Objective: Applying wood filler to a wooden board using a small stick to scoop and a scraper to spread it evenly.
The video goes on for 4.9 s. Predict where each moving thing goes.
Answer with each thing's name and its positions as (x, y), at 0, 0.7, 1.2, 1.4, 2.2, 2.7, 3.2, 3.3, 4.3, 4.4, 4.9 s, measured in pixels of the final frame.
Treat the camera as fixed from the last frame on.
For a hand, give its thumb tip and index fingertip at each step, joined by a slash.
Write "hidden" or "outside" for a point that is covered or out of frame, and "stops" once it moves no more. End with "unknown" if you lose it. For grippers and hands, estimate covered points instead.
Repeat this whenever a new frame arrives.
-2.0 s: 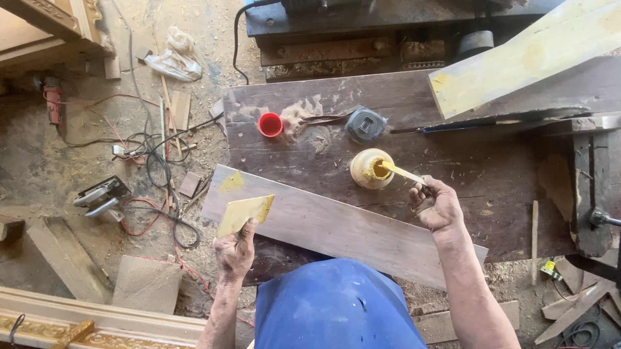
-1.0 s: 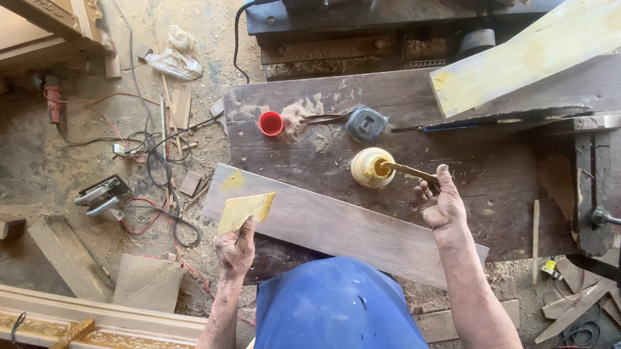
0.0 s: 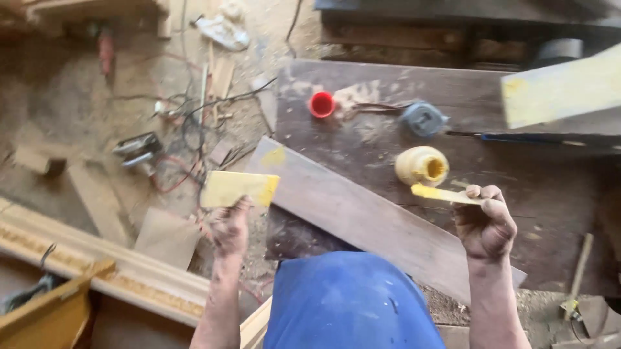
pale yellow plastic scraper: (240, 190) (204, 200) (269, 185) (289, 187) (298, 185) (311, 187) (275, 166) (295, 186) (263, 191) (268, 189) (279, 206)
small flat filler stick: (446, 196) (306, 165) (330, 175) (346, 183) (369, 185) (370, 185) (368, 185) (368, 184) (341, 180) stops
left hand: (247, 198)/(247, 197) (206, 204)/(212, 202) (263, 189)/(265, 178) (284, 193)/(284, 180) (293, 193)/(295, 177) (298, 190)/(300, 176) (269, 181)/(269, 166) (285, 196)/(289, 182) (264, 202)/(261, 188) (265, 200)/(262, 187) (268, 210)/(274, 195)
right hand: (482, 204)/(481, 198) (327, 164)/(332, 159) (354, 178)/(359, 171) (371, 189)/(376, 184) (393, 194)/(395, 189) (394, 195)/(396, 189) (394, 195)/(395, 189) (393, 194)/(394, 188) (366, 182)/(370, 177) stops

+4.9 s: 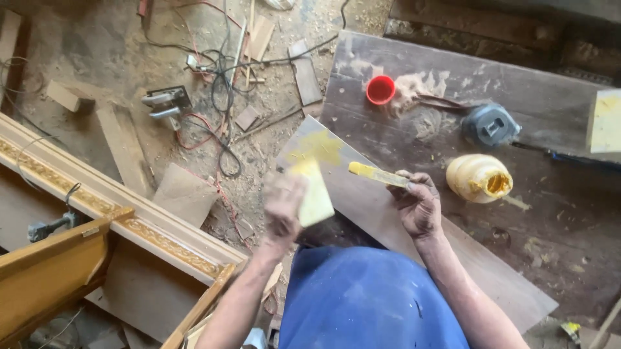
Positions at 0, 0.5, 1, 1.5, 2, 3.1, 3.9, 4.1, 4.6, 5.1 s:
pale yellow plastic scraper: (310, 192) (275, 164) (315, 185) (301, 194) (315, 200) (283, 201) (317, 184) (331, 191) (389, 228) (385, 235)
small flat filler stick: (379, 175) (378, 174) (379, 174) (380, 175) (375, 174) (373, 171) (427, 225) (461, 242) (485, 257) (460, 244)
left hand: (299, 194)/(307, 180) (280, 165)/(282, 173) (301, 193)/(305, 178) (294, 204)/(301, 189) (301, 200)/(304, 191) (284, 201)/(285, 188) (317, 192)/(314, 187) (344, 202)/(344, 200) (381, 235)/(387, 222) (381, 244)/(381, 238)
right hand: (409, 184)/(413, 179) (407, 183)/(412, 178) (408, 182)/(412, 178) (409, 183)/(413, 179) (403, 182)/(408, 177) (401, 180)/(407, 176) (455, 243)/(461, 239) (487, 264)/(494, 261) (509, 276)/(517, 273) (487, 257)/(493, 251)

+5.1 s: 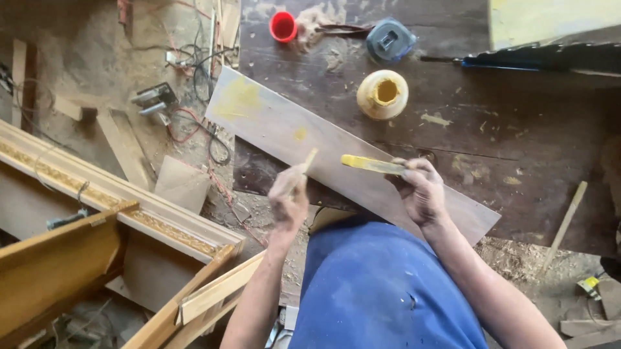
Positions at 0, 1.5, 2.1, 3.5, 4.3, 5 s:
pale yellow plastic scraper: (306, 167) (296, 156) (256, 153) (297, 157) (283, 148) (321, 156)
small flat filler stick: (375, 165) (340, 166) (410, 172) (415, 171) stops
left hand: (302, 176)/(302, 170) (308, 164)/(309, 175) (267, 160)/(267, 165) (291, 164)/(293, 156) (278, 154)/(274, 149) (306, 164)/(310, 148)
right hand: (400, 173)/(406, 167) (356, 185)/(344, 182) (435, 186)/(436, 182) (443, 185)/(445, 181) stops

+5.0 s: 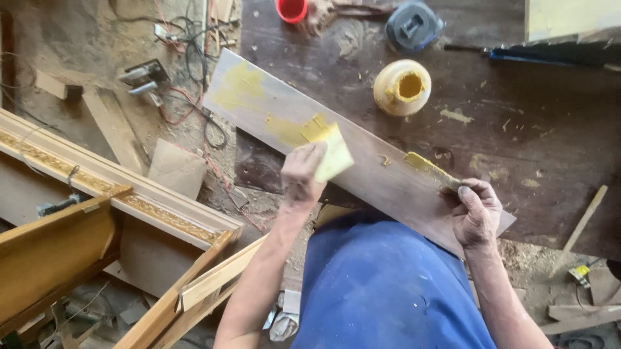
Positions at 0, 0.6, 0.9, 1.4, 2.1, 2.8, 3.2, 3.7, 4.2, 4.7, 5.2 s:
pale yellow plastic scraper: (331, 153) (276, 114) (354, 180) (287, 139) (231, 105) (204, 83) (313, 138) (278, 129) (310, 164) (368, 210) (346, 182)
small flat filler stick: (434, 171) (433, 172) (434, 170) (429, 169) (433, 173) (435, 174) (436, 173) (436, 173) (457, 180) (467, 186) (465, 184)
left hand: (315, 161)/(320, 144) (273, 123)/(271, 110) (340, 180)/(347, 168) (274, 147)/(273, 140) (241, 119)/(242, 123) (221, 99)/(220, 105) (306, 148)/(304, 143) (288, 146)/(290, 153) (319, 174)/(318, 172) (362, 214)/(357, 196) (356, 210)/(337, 174)
right hand: (462, 187)/(464, 182) (462, 188)/(464, 184) (461, 188)/(463, 183) (459, 187)/(462, 183) (462, 192)/(465, 186) (463, 193)/(466, 188) (463, 193)/(467, 187) (464, 189)/(468, 184) (482, 200)/(487, 195) (492, 208)/(497, 203) (492, 207)/(497, 203)

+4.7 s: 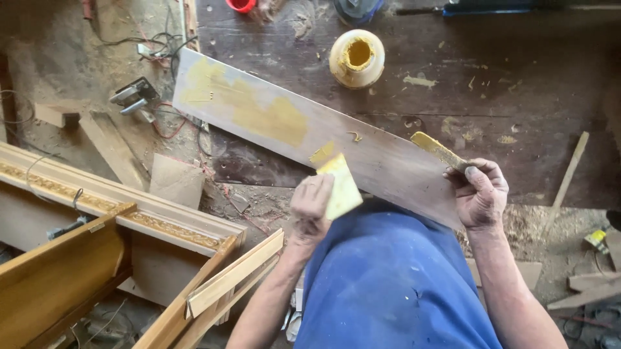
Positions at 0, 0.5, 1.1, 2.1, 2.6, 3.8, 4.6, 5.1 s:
pale yellow plastic scraper: (339, 186) (312, 160) (291, 130) (341, 147) (184, 113) (305, 138) (319, 142) (336, 146)
small flat filler stick: (441, 152) (438, 151) (439, 151) (457, 159) (451, 129) (390, 155) (398, 155) (410, 145)
long wooden board with filler patches: (331, 141) (331, 141) (331, 141) (312, 133) (277, 120) stops
left hand: (333, 190)/(326, 173) (323, 185)/(303, 153) (310, 147)/(305, 155) (336, 156)/(331, 138) (205, 127)/(200, 121) (300, 140)/(303, 132) (315, 162)/(312, 138) (326, 148)/(332, 135)
right hand: (468, 171)/(472, 165) (468, 170)/(472, 164) (468, 169)/(471, 164) (477, 187)/(485, 182) (479, 150)/(482, 145) (421, 158)/(421, 152) (427, 157)/(428, 152) (433, 154)/(435, 148)

